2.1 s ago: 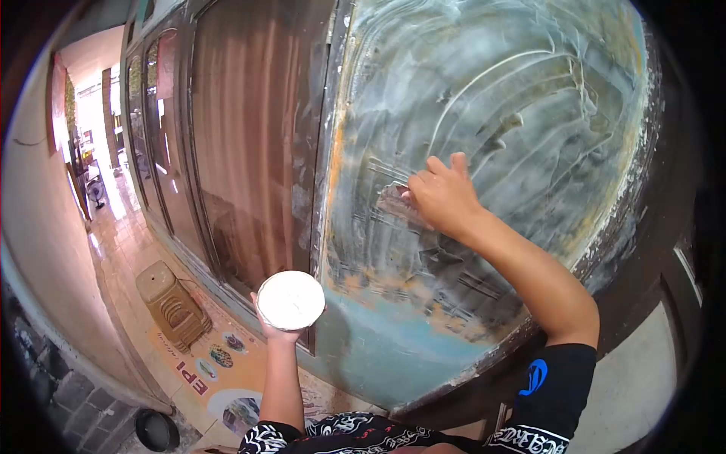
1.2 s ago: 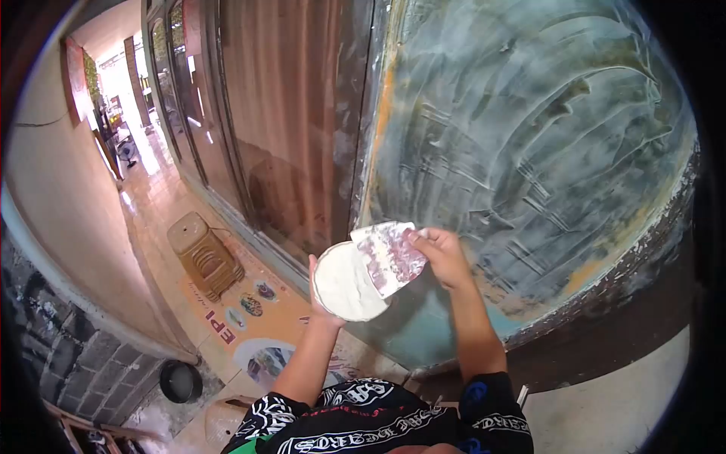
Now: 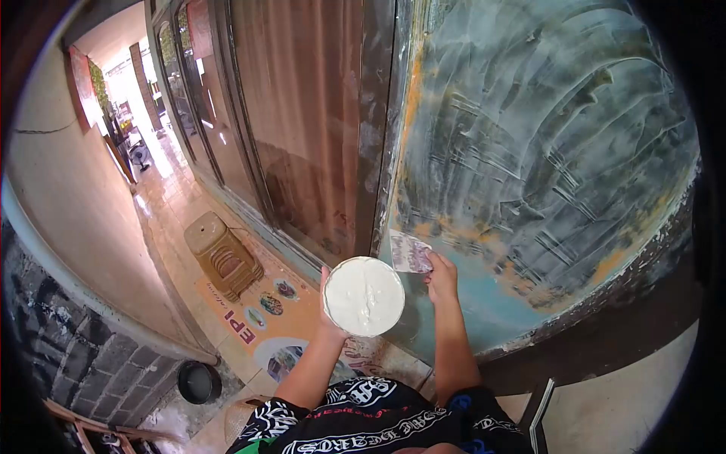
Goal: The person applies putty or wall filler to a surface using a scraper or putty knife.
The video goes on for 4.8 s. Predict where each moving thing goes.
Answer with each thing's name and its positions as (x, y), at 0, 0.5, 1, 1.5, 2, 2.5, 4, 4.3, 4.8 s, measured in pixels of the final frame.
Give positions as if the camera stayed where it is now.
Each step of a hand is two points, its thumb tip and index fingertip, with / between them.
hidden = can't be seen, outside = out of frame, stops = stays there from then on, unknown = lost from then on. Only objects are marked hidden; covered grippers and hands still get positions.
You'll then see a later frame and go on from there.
round container of white putty: (363, 296) (358, 287) (360, 287) (361, 269) (385, 280) (410, 275) (407, 209) (392, 213) (389, 216)
flat reddish putty scraper: (410, 252) (391, 275) (387, 279) (388, 260) (418, 272) (443, 262) (432, 107) (438, 81) (432, 108)
left hand: (321, 269)/(363, 262) (318, 265)/(363, 254) (322, 263)/(368, 255) (319, 246)/(365, 236) (346, 254)/(394, 247) (368, 248)/(417, 239) (358, 191)/(403, 176) (344, 198)/(388, 183) (343, 200)/(383, 186)
right hand: (426, 252)/(422, 253) (413, 262)/(410, 267) (404, 262)/(404, 268) (406, 242)/(404, 248) (435, 255)/(432, 260) (460, 246)/(457, 249) (446, 86)/(455, 88) (447, 58)/(453, 58) (439, 83)/(441, 80)

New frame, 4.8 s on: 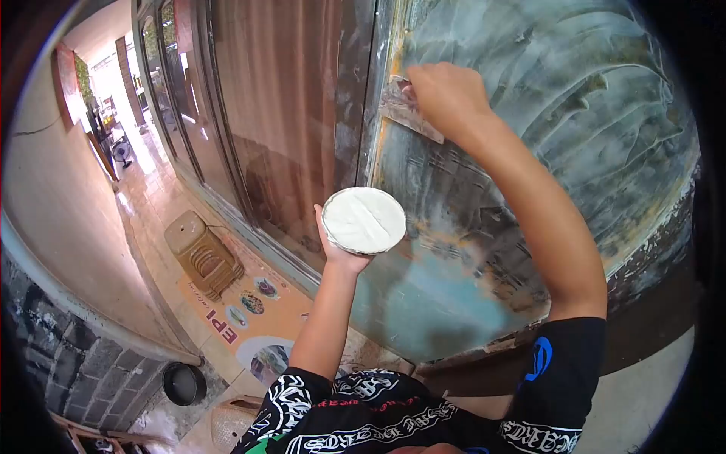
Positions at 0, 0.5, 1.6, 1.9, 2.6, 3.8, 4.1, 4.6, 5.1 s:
round container of white putty: (364, 221) (348, 224) (343, 224) (339, 228) (331, 234) (337, 238) (324, 237) stops
flat reddish putty scraper: (410, 110) (412, 117) (414, 100) (387, 132) (405, 157) (422, 86) (406, 150) (429, 46) (482, 17)
left hand: (316, 205)/(358, 190) (298, 211)/(340, 193) (291, 213)/(334, 194) (288, 220)/(330, 200) (279, 226)/(322, 204) (284, 227)/(327, 207) (271, 227)/(313, 205) stops
right hand: (418, 84)/(421, 80) (414, 91)/(423, 89) (421, 85)/(424, 83) (391, 116)/(404, 112) (398, 139)/(407, 136) (422, 63)/(431, 67) (400, 135)/(411, 134) (439, 26)/(446, 31) (490, 10)/(501, 10)

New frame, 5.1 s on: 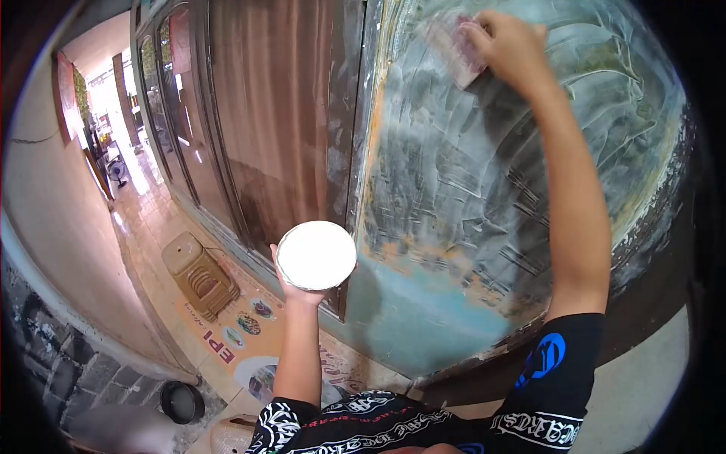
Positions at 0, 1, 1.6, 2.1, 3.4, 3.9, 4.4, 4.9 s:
round container of white putty: (316, 255) (323, 255) (314, 259) (314, 264) (329, 256) (338, 252) (348, 252) (356, 252)
flat reddish putty scraper: (456, 47) (407, 167) (409, 206) (401, 206) (448, 194) (577, 72) (523, 155) (482, 239)
left hand: (271, 247)/(305, 226) (273, 247)/(311, 226) (272, 251)/(305, 231) (270, 257)/(301, 237) (284, 245)/(320, 228) (294, 240)/(330, 225) (305, 238)/(343, 224) (313, 240)/(349, 226)
right hand: (463, 40)/(473, 38) (406, 162)/(409, 158) (420, 206)/(420, 207) (417, 196)/(417, 193) (466, 186)/(471, 188) (596, 71)/(600, 75) (544, 140)/(544, 138) (503, 232)/(502, 232)

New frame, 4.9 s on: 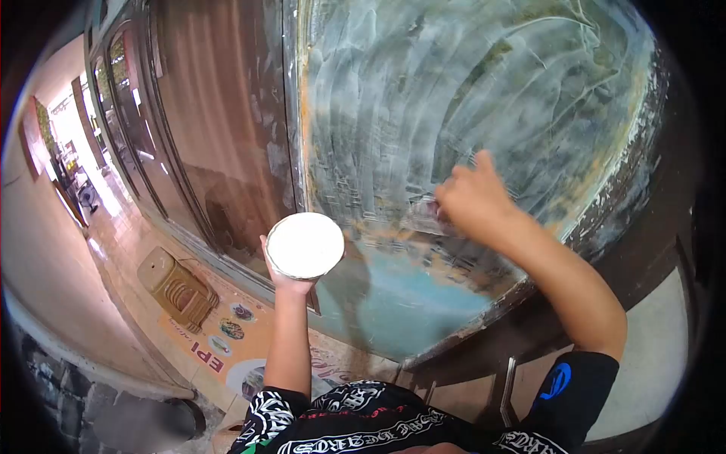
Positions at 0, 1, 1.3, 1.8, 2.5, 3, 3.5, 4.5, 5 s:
round container of white putty: (304, 245) (321, 281) (332, 309) (352, 323) (337, 329) (285, 287) (305, 272) (409, 276) (427, 281)
flat reddish putty scraper: (428, 216) (369, 243) (355, 278) (334, 263) (345, 267) (348, 261) (360, 276) (472, 361) (513, 308)
left hand: (259, 239)/(294, 220) (272, 264)/(315, 246) (286, 285)/(330, 270) (306, 300)/(343, 287) (292, 312)/(328, 295) (245, 273)/(283, 257) (267, 249)/(309, 240) (373, 235)/(425, 246) (392, 241)/(443, 252)
right hand: (450, 206)/(450, 206) (389, 217)/(383, 225) (363, 253)/(358, 262) (348, 246)/(344, 253) (359, 261)/(354, 264) (365, 261)/(363, 253) (387, 280)/(387, 275) (473, 377)/(474, 375) (515, 328)/(518, 319)

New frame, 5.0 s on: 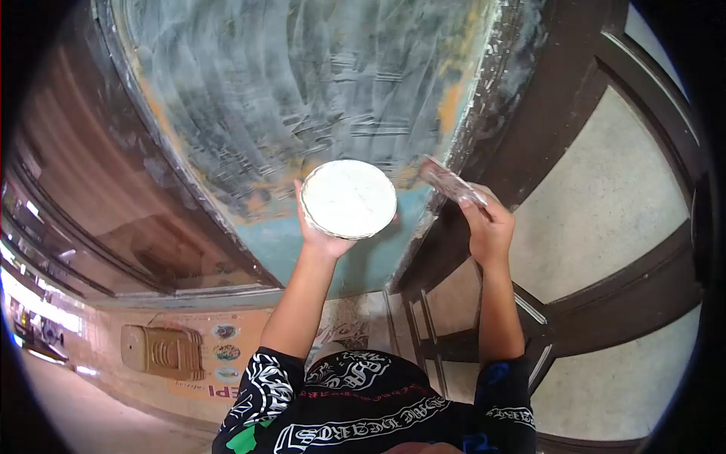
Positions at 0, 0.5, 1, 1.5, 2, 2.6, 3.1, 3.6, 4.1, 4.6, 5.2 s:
round container of white putty: (348, 200) (351, 190) (339, 200) (336, 199) (329, 187) (325, 144) (299, 108) (275, 105) (259, 89) (254, 97) (249, 99)
flat reddish putty scraper: (450, 183) (391, 192) (368, 208) (335, 206) (327, 194) (319, 145) (287, 93) (268, 98) (264, 78) (257, 81) (263, 44)
left hand: (293, 181)/(349, 164) (300, 165)/(358, 153) (295, 169)/(350, 165) (283, 162)/(351, 162) (278, 153)/(345, 150) (262, 117)/(336, 107) (225, 93)/(305, 70) (205, 99)/(280, 68) (186, 92)/(268, 47) (181, 105)/(259, 54) (175, 98)/(259, 52)
right hand: (463, 201)/(461, 191) (425, 222)/(409, 210) (394, 257)/(379, 230) (378, 237)/(349, 218) (372, 228)/(340, 208) (374, 171)/(340, 146) (349, 110)/(310, 90) (338, 98)/(296, 82) (335, 66)/(293, 54) (326, 72)/(282, 60) (316, 36)/(290, 24)

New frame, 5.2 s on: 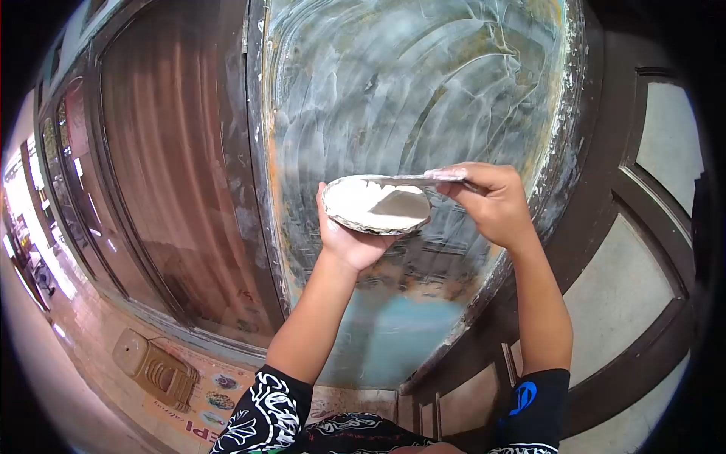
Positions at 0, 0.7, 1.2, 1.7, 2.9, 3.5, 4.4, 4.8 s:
round container of white putty: (377, 207) (374, 191) (353, 156) (311, 99) (291, 121) (296, 122) (296, 133) (281, 139)
flat reddish putty scraper: (414, 179) (405, 124) (475, 2) outside outside outside outside (404, 76)
left hand: (320, 180)/(389, 171) (316, 166)/(385, 157) (290, 137)/(357, 122) (240, 86)/(315, 69) (229, 113)/(289, 93) (234, 111)/(293, 90) (237, 122)/(292, 102) (223, 130)/(281, 110)
right hand: (448, 187)/(435, 174) (438, 128)/(433, 120) (501, 19)/(504, 15) outside outside outside outside (422, 104)/(415, 83)

